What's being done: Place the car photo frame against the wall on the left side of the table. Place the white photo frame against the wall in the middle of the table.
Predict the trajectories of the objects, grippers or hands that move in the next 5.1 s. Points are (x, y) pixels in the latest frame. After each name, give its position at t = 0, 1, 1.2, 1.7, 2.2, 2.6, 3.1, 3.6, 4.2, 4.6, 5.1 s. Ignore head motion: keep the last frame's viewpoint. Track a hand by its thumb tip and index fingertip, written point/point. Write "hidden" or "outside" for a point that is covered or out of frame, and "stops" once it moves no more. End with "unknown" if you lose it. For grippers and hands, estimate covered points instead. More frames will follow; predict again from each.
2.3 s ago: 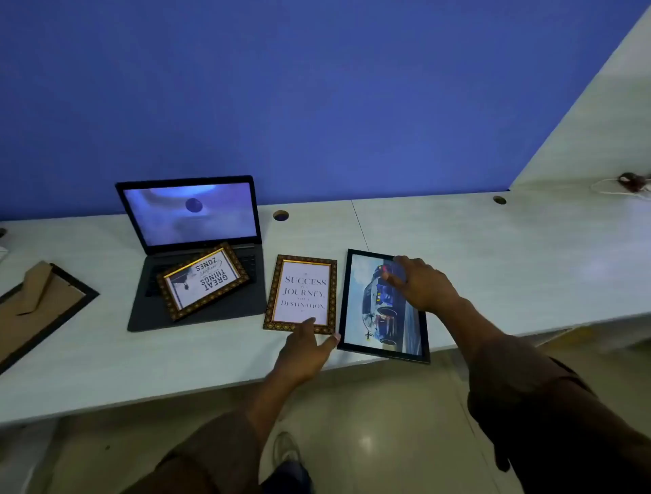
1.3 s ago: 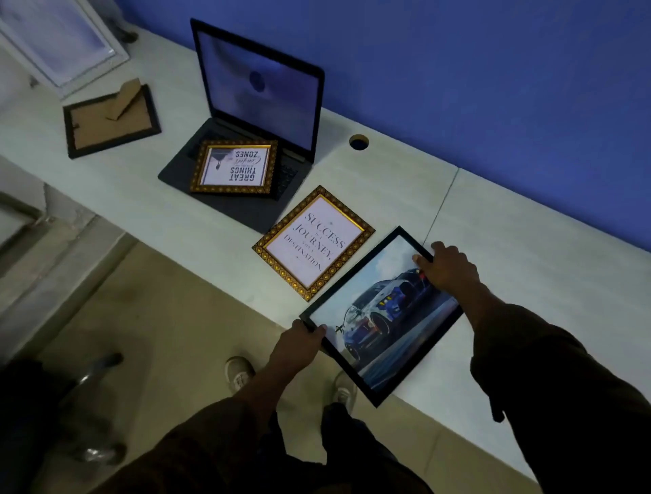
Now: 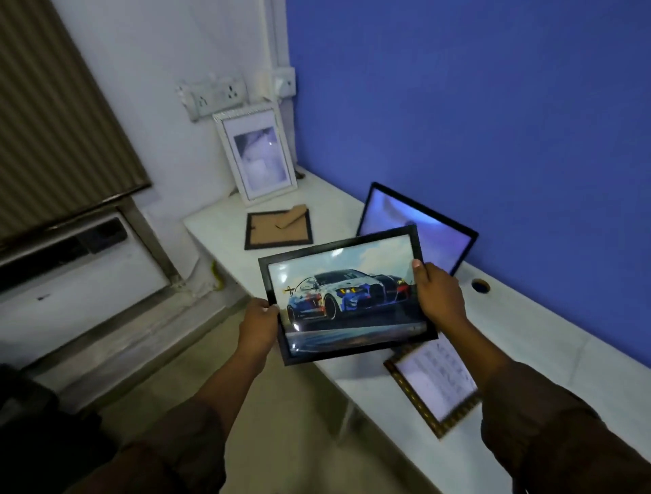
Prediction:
black-framed car photo: (349, 295) (304, 124) (319, 123) (348, 157) (356, 168) stops
white 'Small Steps' photo frame: (257, 155) (257, 155) (257, 155) (257, 155) (257, 155) (257, 155) (257, 155) (257, 155) (257, 155) (262, 160) (265, 167)
left hand: (274, 306)/(274, 312) (251, 120)/(250, 116) (271, 122)/(273, 116) (315, 151)/(316, 150) (327, 159)/(328, 159) (330, 159)/(329, 158) (309, 166)/(302, 165) (262, 175)/(253, 173) (227, 156)/(222, 156) (231, 158)/(236, 161) (227, 162)/(233, 162)
right hand: (418, 260)/(417, 283) (353, 120)/(365, 126) (359, 124)/(374, 128) (373, 159)/(385, 163) (374, 172)/(388, 179) (379, 171)/(387, 180) (369, 158)/(391, 163) (315, 152)/(332, 150) (278, 143)/(291, 142) (286, 144)/(285, 143) (292, 149)/(287, 145)

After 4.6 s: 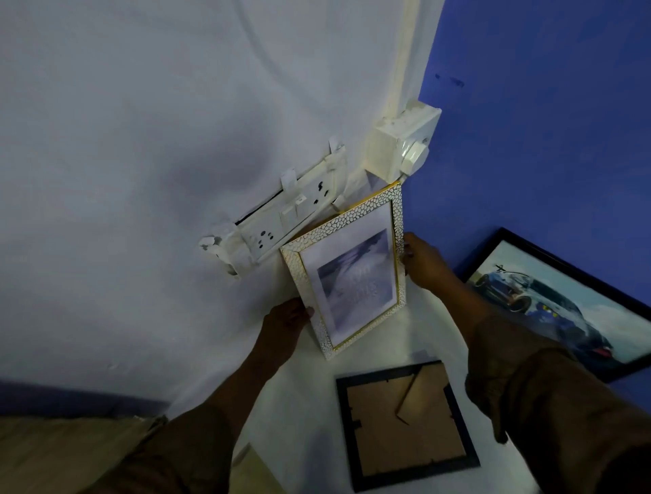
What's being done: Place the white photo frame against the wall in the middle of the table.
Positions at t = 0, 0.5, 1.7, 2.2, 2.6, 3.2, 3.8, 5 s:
white 'Small Steps' photo frame: (350, 271) (375, 317) outside hidden hidden hidden outside outside
left hand: (313, 309)/(317, 307) (317, 346)/(328, 343) outside unknown
right hand: (404, 254)/(397, 245) (443, 296)/(435, 292) unknown

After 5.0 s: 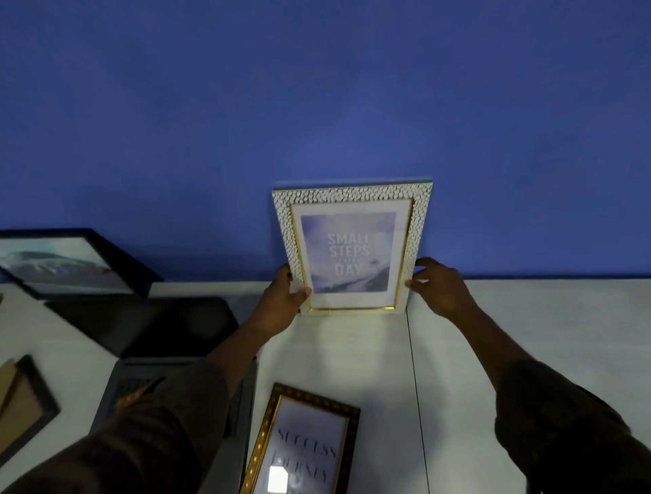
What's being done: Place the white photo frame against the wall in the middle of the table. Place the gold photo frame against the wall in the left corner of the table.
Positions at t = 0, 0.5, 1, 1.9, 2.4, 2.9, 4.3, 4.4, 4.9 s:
white 'Small Steps' photo frame: (352, 251) (362, 240) stops
gold 'Success Is a Journey' photo frame: (302, 452) (302, 452) (301, 468) (335, 459) (230, 481) outside outside outside outside
left hand: (306, 289)/(295, 266) (282, 418)/(268, 391) (263, 484)/(260, 465) (283, 473)/(288, 468) outside outside outside outside outside
right hand: (405, 283)/(413, 271) (372, 414)/(392, 395) outside/(353, 477) (369, 442)/(363, 449) (254, 465)/(259, 465) outside outside outside outside

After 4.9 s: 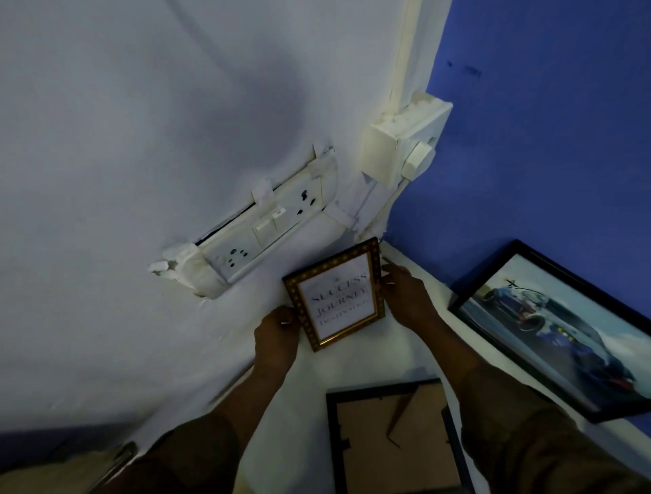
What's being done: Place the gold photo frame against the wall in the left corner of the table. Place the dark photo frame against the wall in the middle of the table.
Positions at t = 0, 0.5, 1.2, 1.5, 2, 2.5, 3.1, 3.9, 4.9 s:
dark 'Stay Focused' photo frame: (399, 444) (399, 444) (399, 444) (395, 447) (409, 454) (405, 444) (408, 426) outside hidden
left hand: (296, 320)/(301, 318) (324, 380)/(316, 374) outside outside (347, 463)/(335, 486) (345, 445)/(345, 452) (367, 420)/(361, 419) outside outside
right hand: (380, 284)/(382, 270) (410, 370)/(414, 347) outside/(404, 490) outside (448, 477)/(461, 461) (467, 470)/(479, 462) outside/(427, 450) outside unknown

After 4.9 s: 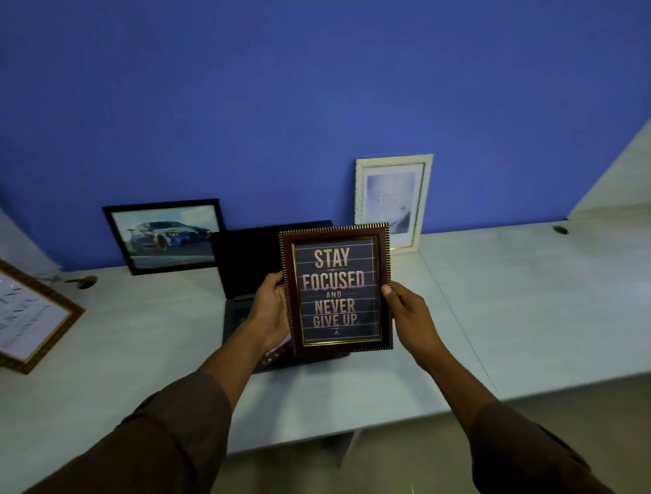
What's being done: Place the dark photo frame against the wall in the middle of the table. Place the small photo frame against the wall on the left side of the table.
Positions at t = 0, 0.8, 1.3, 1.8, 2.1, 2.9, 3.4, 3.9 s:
dark 'Stay Focused' photo frame: (337, 290) (408, 278) (410, 272) stops
small gold 'Great Things' photo frame: (275, 351) (275, 351) (275, 351) (275, 351) (275, 351) (275, 351) (284, 317) (268, 322)
left hand: (285, 273)/(315, 283) (374, 248)/(393, 268) (376, 255)/(393, 265) (374, 259)/(391, 266) (361, 270)/(373, 284) (259, 335)/(266, 339) (274, 299)/(270, 304) (250, 268)/(247, 266)
right hand: (386, 285)/(373, 285) (444, 277)/(442, 282) (439, 272)/(435, 272) (437, 276)/(434, 272) (439, 295)/(446, 290) (332, 323)/(340, 316) (319, 312)/(320, 311) (269, 271)/(268, 279)

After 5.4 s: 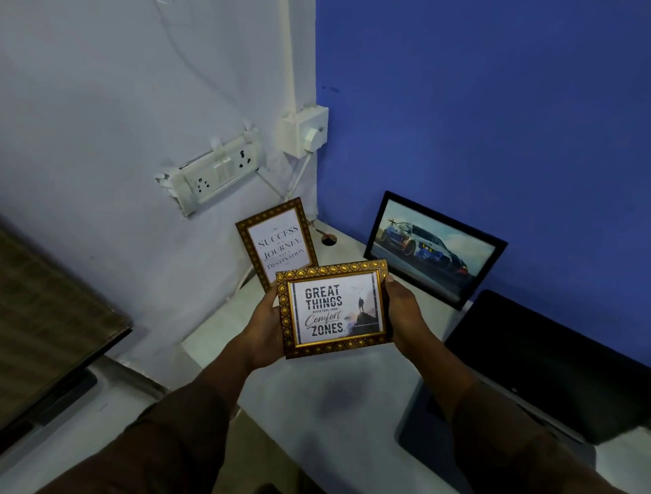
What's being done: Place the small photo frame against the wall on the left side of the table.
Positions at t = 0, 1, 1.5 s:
small gold 'Great Things' photo frame: (336, 309) (350, 306) (346, 310)
left hand: (284, 278)/(317, 298) (309, 275)/(332, 285) (301, 289)/(319, 294)
right hand: (387, 277)/(364, 288) (395, 275)/(371, 287) (393, 287)/(378, 298)

